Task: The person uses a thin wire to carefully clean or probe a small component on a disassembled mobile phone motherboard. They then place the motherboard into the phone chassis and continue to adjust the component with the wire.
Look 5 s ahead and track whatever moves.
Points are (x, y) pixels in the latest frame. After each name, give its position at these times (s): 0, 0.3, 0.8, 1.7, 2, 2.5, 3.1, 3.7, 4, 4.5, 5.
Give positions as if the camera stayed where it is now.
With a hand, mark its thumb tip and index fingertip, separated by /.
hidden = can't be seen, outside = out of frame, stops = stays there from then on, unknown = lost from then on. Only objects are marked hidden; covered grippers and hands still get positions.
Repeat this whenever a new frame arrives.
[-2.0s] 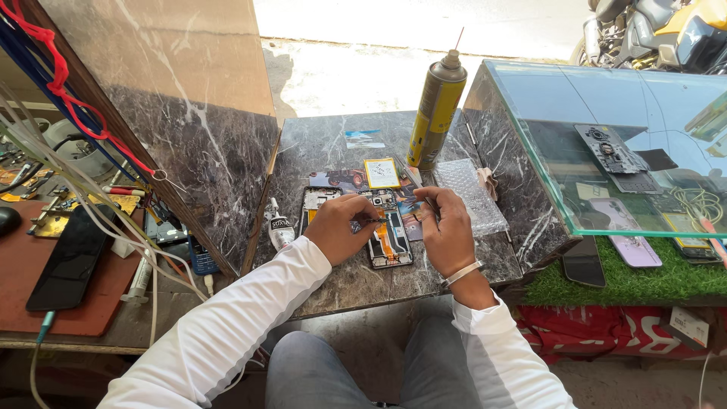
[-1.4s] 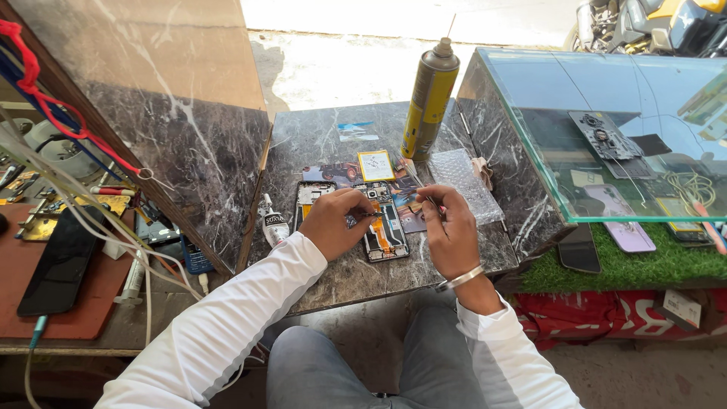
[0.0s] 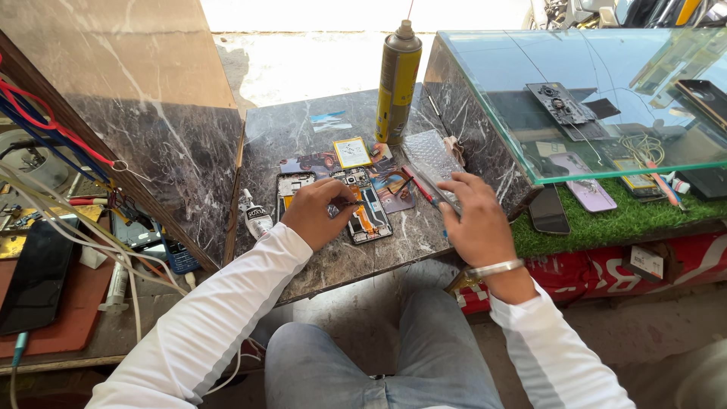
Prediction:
small green circuit board: (353, 203) (352, 205) (352, 203) (355, 197) (353, 199) (360, 195) (354, 196) (358, 189) stops
thin white wire: (587, 142) (587, 142) (587, 142) (385, 168) (358, 159) (366, 168) (401, 180) (395, 194) (396, 194) (392, 197) (388, 199)
right hand: (445, 204)/(444, 185) (592, 164)/(600, 148) (598, 153)/(607, 155) (408, 163)/(414, 151) (374, 153)/(365, 136) (375, 161)/(366, 148) (373, 176)/(366, 171) (373, 190)/(373, 183) (374, 188)/(376, 183) (375, 192)/(372, 185) (374, 196)/(368, 186)

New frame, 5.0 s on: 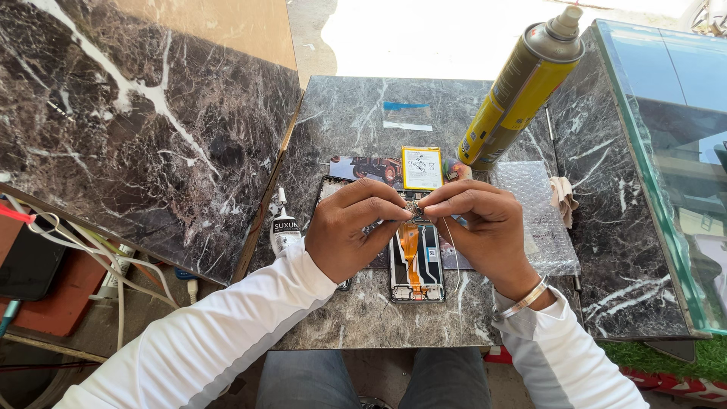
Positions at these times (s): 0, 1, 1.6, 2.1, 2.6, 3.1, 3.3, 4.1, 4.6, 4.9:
thin white wire: (451, 239) (466, 242) (453, 238) (453, 239) (454, 239) (462, 245) (462, 245) (473, 243) (433, 239) (450, 241)
right hand: (433, 222)/(430, 212) (427, 217)/(432, 201) (429, 217)/(447, 204) (428, 218)/(445, 209) (429, 217)/(445, 210) (428, 219)/(440, 211) (428, 220)/(438, 211) (428, 222)/(439, 214) (423, 228)/(436, 213) (419, 224)/(446, 209)

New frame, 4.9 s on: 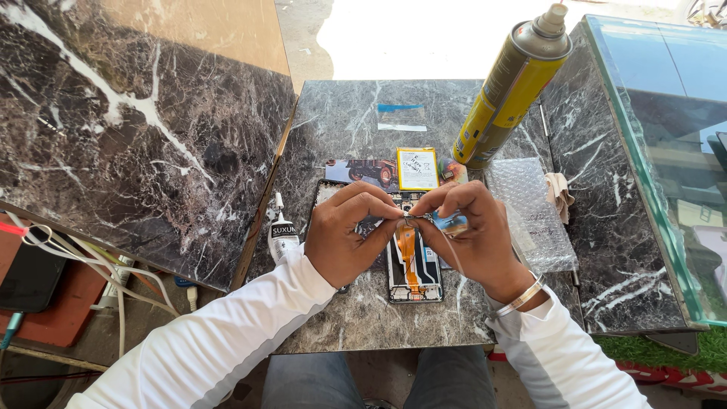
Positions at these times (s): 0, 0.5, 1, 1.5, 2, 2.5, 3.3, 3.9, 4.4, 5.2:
small green circuit board: (408, 219) (407, 217) (401, 210) (400, 207) (407, 207) (406, 206) (406, 211) (412, 217) (409, 212) (406, 208)
thin white wire: (448, 241) (454, 242) (442, 242) (434, 234) (432, 232) (417, 231) (410, 238) (410, 241) (408, 234) (406, 232)
left hand: (398, 222)/(393, 214) (395, 223)/(389, 216) (395, 219)/(391, 202) (391, 214)/(399, 185) (405, 216)/(400, 194) (404, 215)/(400, 196) (406, 221)/(402, 203) (403, 218)/(406, 207) (398, 210)/(397, 185) (400, 212)/(405, 193)
right hand: (417, 224)/(443, 208) (418, 220)/(455, 216) (410, 215)/(445, 207) (422, 214)/(453, 208) (422, 214)/(451, 211) (418, 211)/(445, 202) (413, 212)/(432, 205) (425, 217)/(425, 210) (421, 211)/(431, 201) (417, 218)/(446, 199)

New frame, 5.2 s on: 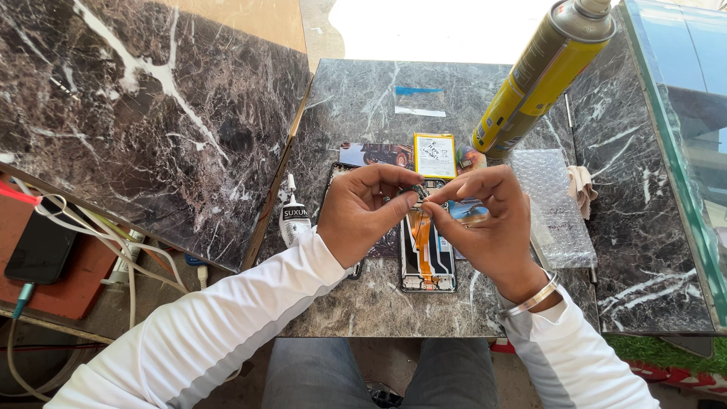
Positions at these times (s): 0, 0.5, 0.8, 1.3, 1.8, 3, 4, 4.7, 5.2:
left hand: (414, 200)/(419, 181) (419, 212)/(418, 198) (418, 211)/(419, 199) (416, 213)/(414, 203) (415, 214)/(414, 205) (415, 216)/(416, 208) (414, 216)/(416, 205) (413, 217)/(415, 206) (416, 210)/(421, 197)
right hand: (430, 207)/(462, 188) (428, 213)/(451, 197) (427, 216)/(446, 199) (426, 216)/(442, 202) (425, 217)/(440, 204) (422, 220)/(440, 206) (423, 219)/(440, 205) (423, 220)/(438, 207) (426, 213)/(445, 201)

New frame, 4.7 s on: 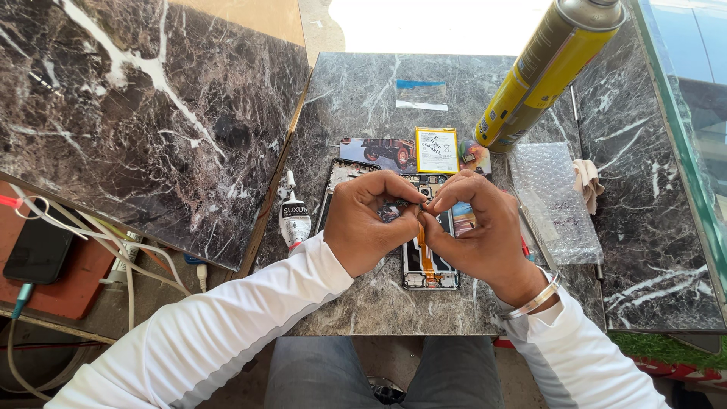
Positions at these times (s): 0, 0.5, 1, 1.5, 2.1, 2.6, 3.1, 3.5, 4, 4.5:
small green circuit board: (417, 204) (417, 199) (417, 198) (417, 198) (416, 199) (415, 198) (408, 197) (404, 197) (402, 199) (416, 193)
left hand: (415, 213)/(417, 202) (418, 206)/(423, 192) (419, 206)/(424, 192) (419, 205)/(422, 192) (420, 206)/(424, 191) (420, 206)/(423, 193) (414, 206)/(398, 161) (412, 205)/(392, 154) (409, 206)/(394, 166) (419, 204)/(398, 160)
right hand: (425, 216)/(441, 203) (428, 209)/(447, 196) (429, 209)/(448, 198) (429, 208)/(449, 198) (430, 206)/(450, 199) (430, 208)/(450, 198) (427, 210)/(446, 195) (425, 209)/(445, 197) (423, 211)/(441, 200) (435, 200)/(444, 184)

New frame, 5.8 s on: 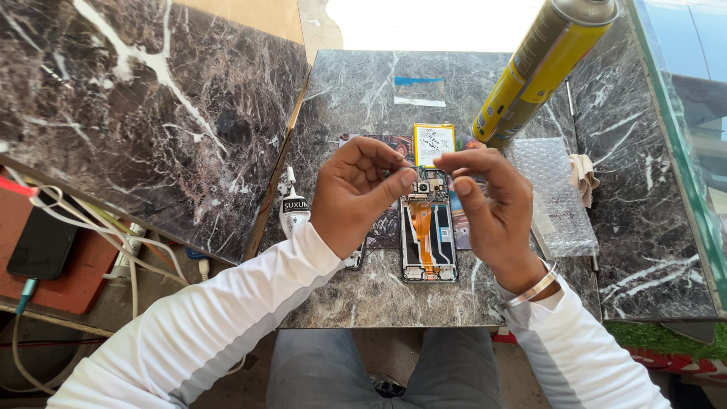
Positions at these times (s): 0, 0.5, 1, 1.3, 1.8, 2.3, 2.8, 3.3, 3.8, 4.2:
small green circuit board: (413, 169) (411, 169) (431, 179) (431, 181) (447, 222) (435, 258) stops
thin white wire: (437, 170) (458, 158) (460, 166) (465, 167) (472, 184) (476, 241) (466, 239) (460, 241) (444, 242) (446, 243)
left hand: (409, 179)/(397, 162) (419, 182)/(402, 161) (424, 190)/(419, 175) (418, 193)/(414, 186) (434, 233)/(436, 229) (424, 253)/(436, 246) (422, 257)/(442, 255) (426, 256)/(436, 253) stops
right hand: (457, 180)/(450, 161) (502, 145)/(508, 138) (475, 178)/(478, 152) (448, 185)/(461, 145) (470, 211)/(480, 172) (499, 256)/(531, 209) (475, 258)/(512, 205) (469, 262)/(497, 211) (460, 258)/(474, 214) (453, 257)/(467, 214)

